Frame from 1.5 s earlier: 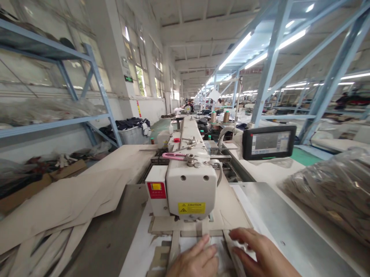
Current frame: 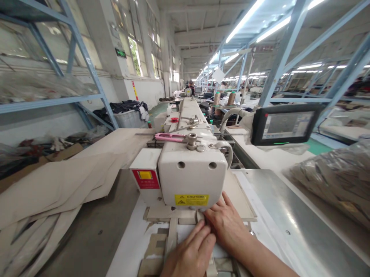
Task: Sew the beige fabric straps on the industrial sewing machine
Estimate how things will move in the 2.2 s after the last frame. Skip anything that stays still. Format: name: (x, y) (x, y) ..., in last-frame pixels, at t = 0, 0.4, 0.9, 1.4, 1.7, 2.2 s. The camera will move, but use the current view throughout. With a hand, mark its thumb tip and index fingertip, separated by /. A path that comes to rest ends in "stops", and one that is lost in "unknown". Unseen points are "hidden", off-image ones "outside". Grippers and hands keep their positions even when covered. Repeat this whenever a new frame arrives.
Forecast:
beige strap with metal buckle: (201, 220) (208, 257) (200, 225) (193, 226) (197, 226) (194, 225)
beige fabric panel: (231, 196) (232, 196) (228, 197) (227, 204) (230, 200) (225, 201)
left hand: (208, 250)/(215, 234) (196, 254)/(214, 235) (198, 256)/(207, 245) (193, 259)/(202, 252) (199, 254)/(206, 246) (188, 255)/(200, 251)
right hand: (205, 217)/(202, 219) (206, 219)/(200, 216) (203, 227)/(197, 219) (201, 230)/(193, 223) (204, 225)/(196, 219) (222, 246)/(204, 227)

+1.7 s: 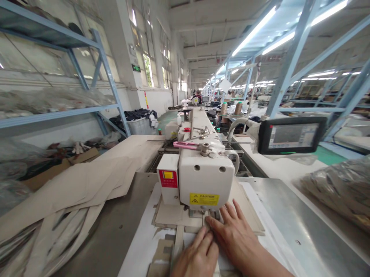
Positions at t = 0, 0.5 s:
left hand: (209, 254)/(216, 248) (198, 254)/(210, 251)
right hand: (214, 228)/(206, 221) (231, 247)/(214, 229)

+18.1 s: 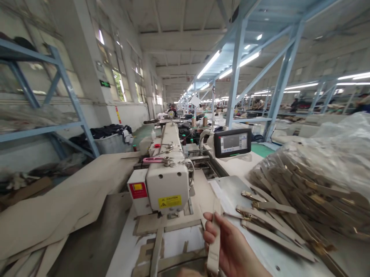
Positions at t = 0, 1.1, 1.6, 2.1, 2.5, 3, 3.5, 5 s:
beige strap with metal buckle: hidden (188, 226) (184, 225) (182, 226) (187, 242) (188, 244) (187, 242) (186, 251)

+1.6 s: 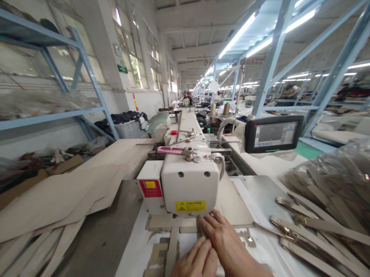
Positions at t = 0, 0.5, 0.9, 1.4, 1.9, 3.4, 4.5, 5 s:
beige strap with metal buckle: (203, 231) (202, 231) (207, 251) (208, 254) (206, 250) (206, 262) (199, 235) (193, 237)
left hand: (206, 258)/(214, 249) (201, 257)/(209, 248) (185, 251)/(198, 235) (191, 251)/(207, 236) (193, 255)/(203, 237) (191, 253)/(207, 237) unknown
right hand: (201, 235)/(195, 229) (200, 233)/(195, 224) (204, 229)/(196, 225) (202, 227)/(197, 225) (202, 226)/(197, 223) (202, 222)/(199, 224) (203, 231)/(197, 227) (198, 235)/(192, 228)

